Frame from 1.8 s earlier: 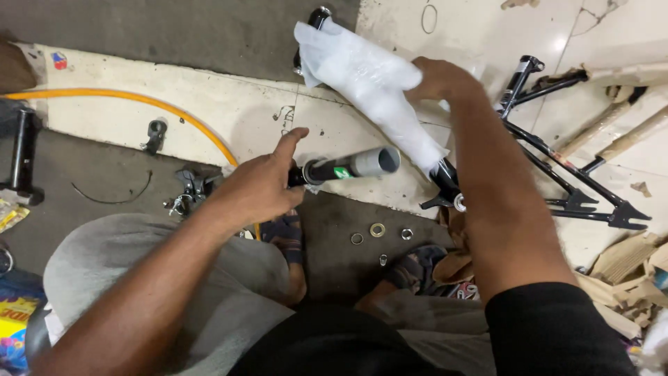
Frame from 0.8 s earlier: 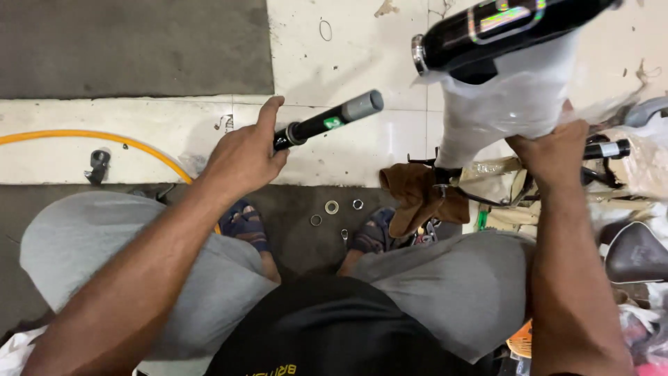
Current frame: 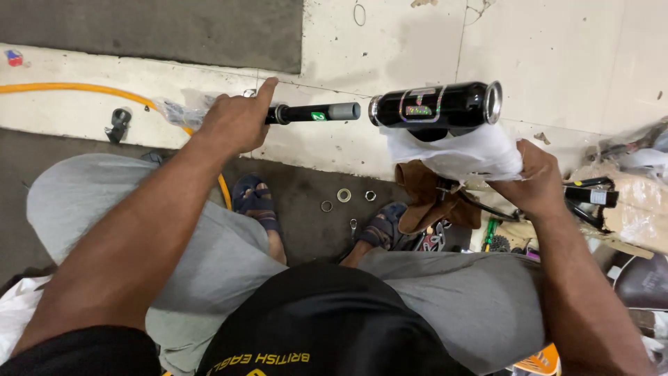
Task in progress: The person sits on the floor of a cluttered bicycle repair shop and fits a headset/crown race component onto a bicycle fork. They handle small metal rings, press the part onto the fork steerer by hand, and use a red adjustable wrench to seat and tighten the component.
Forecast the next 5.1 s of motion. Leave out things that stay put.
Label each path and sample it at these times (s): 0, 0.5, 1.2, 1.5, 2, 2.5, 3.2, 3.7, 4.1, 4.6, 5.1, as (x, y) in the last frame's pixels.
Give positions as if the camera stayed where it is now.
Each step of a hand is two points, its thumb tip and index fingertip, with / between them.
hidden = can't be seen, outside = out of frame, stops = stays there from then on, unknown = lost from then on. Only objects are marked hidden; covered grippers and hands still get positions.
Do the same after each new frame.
black bicycle fork with green sticker: (282, 114) (280, 116) (284, 113) (292, 110) (296, 112) (296, 110) (297, 108) (299, 98) (295, 92) (291, 98) (286, 104)
black bicycle frame in white wrap: (464, 149) (457, 152) (523, 107) (491, 98) (488, 97) (479, 102) (471, 108) (452, 122) (427, 126) (415, 130) (404, 139)
left hand: (261, 125)/(268, 78) (260, 130)/(262, 81) (272, 132)/(265, 101) (276, 127)/(269, 97) (278, 133)/(273, 96) (281, 132)/(274, 95) (282, 127)/(275, 91) (291, 119)/(280, 74) (290, 107)/(278, 72) (283, 110)/(270, 81) (289, 118)/(278, 84)
right hand: (483, 174)/(501, 162) (479, 181)/(500, 165) (518, 147)/(525, 131) (507, 148)/(501, 128) (501, 148)/(498, 122) (493, 155)/(496, 126) (482, 160)/(487, 130) (459, 160)/(472, 136) (449, 161)/(461, 137) (439, 160)/(450, 138) (433, 169)/(441, 144)

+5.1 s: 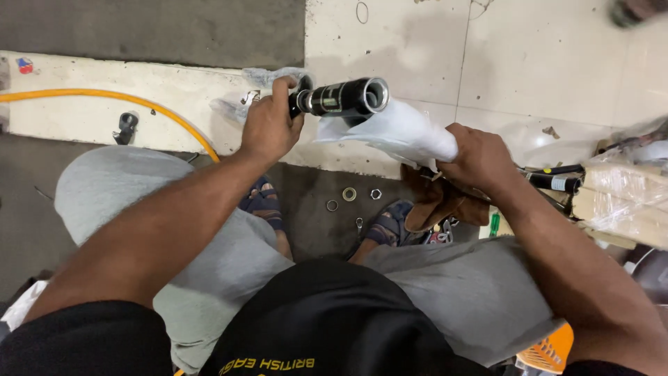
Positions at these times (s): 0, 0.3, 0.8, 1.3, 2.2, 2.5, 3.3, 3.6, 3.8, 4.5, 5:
black bicycle fork with green sticker: (297, 100) (298, 102) (299, 103) (299, 103) (299, 106) (301, 106) (296, 88) (299, 90) (301, 89) (304, 88) (307, 86)
black bicycle frame in white wrap: (409, 133) (408, 133) (408, 132) (409, 133) (411, 137) (409, 137) (408, 141) (407, 143) (408, 144) (430, 148) (433, 146)
left hand: (300, 114)/(290, 81) (302, 118)/(291, 86) (301, 117)/(288, 101) (302, 116)/(288, 103) (302, 119)/(293, 97) (307, 119)/(298, 100) (315, 123)/(336, 98) (330, 121)/(330, 106) (332, 120)/(331, 108) stops
right hand: (439, 160)/(446, 136) (436, 160)/(444, 139) (436, 162)/(443, 137) (436, 163)/(443, 140) (437, 166)/(443, 142) (436, 167)/(441, 143) (432, 167)/(438, 145) (434, 168)/(438, 147) (434, 167)/(439, 147) (477, 165)/(490, 126) (351, 210)/(349, 197)

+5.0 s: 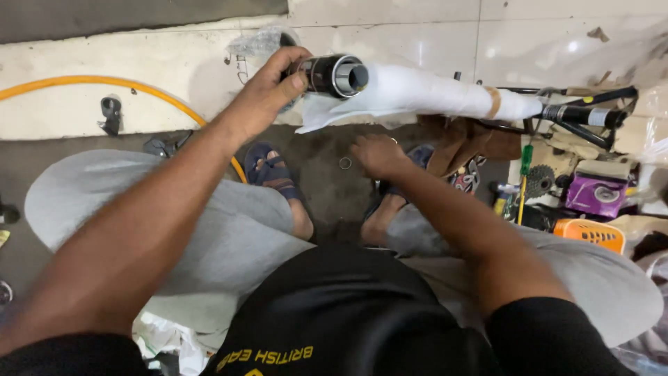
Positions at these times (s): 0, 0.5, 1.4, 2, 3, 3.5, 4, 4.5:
black bicycle frame in white wrap: (438, 94) (440, 96) (420, 102) (494, 108) (487, 110) (486, 111) (486, 111) (378, 94)
caged ball bearing ring: (344, 163) (352, 153) (390, 105) (360, 82) (349, 88) (343, 93) (342, 93) (339, 79)
right hand: (361, 173)/(357, 159) (345, 171)/(342, 166) (383, 129)/(386, 88) (355, 107)/(365, 47) (344, 113)/(357, 47) (341, 115)/(339, 80) (342, 112)/(340, 76) (382, 161)/(380, 125)

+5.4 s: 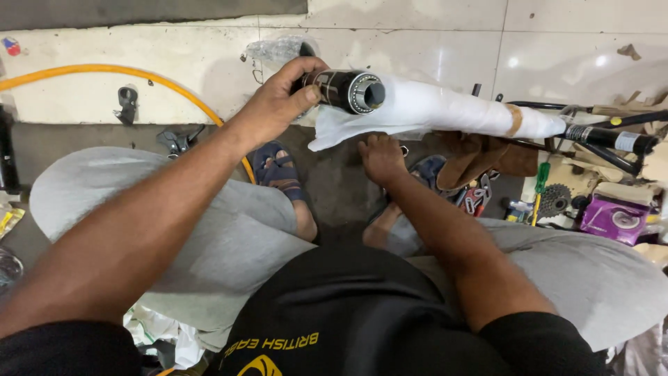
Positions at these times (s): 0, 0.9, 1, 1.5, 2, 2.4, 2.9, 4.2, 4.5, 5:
black bicycle frame in white wrap: (454, 111) (458, 114) (446, 111) (507, 128) (507, 128) (528, 133) (337, 93) (335, 94) (527, 131) (529, 129)
silver threaded headset race: hidden (418, 101) (402, 91) (376, 94) (375, 93) (366, 100) (362, 103) (369, 99) stops
right hand: (366, 156)/(367, 149) (411, 136)/(429, 115) (393, 122)/(414, 106) (372, 123)/(393, 106) (371, 120)/(391, 107) (370, 125)/(360, 75) (373, 126)/(355, 83) (374, 139)/(378, 69) (363, 136)/(393, 71) (365, 137)/(382, 63)

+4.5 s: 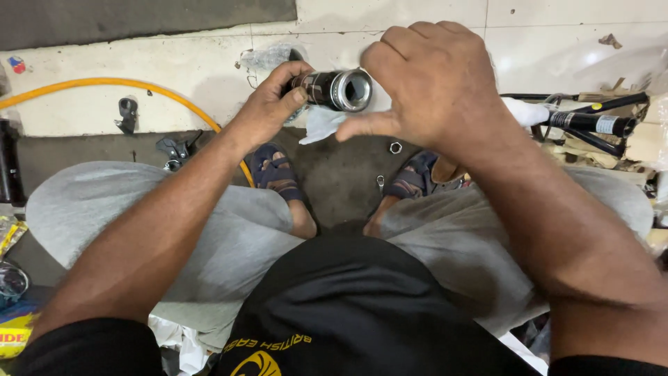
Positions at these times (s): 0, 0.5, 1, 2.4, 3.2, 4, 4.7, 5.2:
black bicycle frame in white wrap: (520, 113) (522, 111) (518, 111) (484, 109) (480, 108) (494, 109) (498, 110) (515, 111)
right hand: (349, 129)/(374, 61) (351, 130)/(361, 54) (363, 121)/(355, 56) (351, 126)/(361, 51) (335, 134)/(352, 50) (343, 131)/(365, 67) (345, 129)/(369, 72) (354, 127)/(347, 66)

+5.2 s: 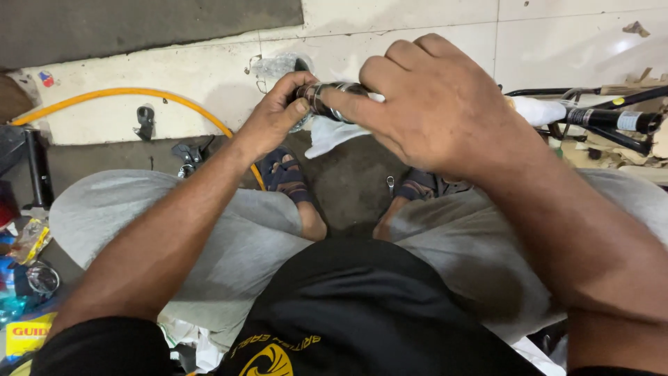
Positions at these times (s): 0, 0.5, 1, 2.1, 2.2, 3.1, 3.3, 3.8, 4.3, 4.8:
black bicycle frame in white wrap: (524, 111) (515, 110) (521, 112) (519, 110) (530, 110) (516, 112) (528, 111) (527, 115) (537, 118) (534, 115)
silver threaded headset race: (350, 94) (349, 102) (347, 108) (352, 107) (346, 116) (350, 107) (348, 98) (352, 109) (342, 119) (351, 110)
right hand: (353, 134)/(343, 75) (350, 135)/(364, 81) (350, 142)/(362, 83) (347, 147)/(363, 75) (356, 145)/(338, 85) (347, 142)/(364, 87) (349, 146)/(340, 93) (351, 137)/(368, 96) (344, 146)/(343, 87) (353, 140)/(365, 97)

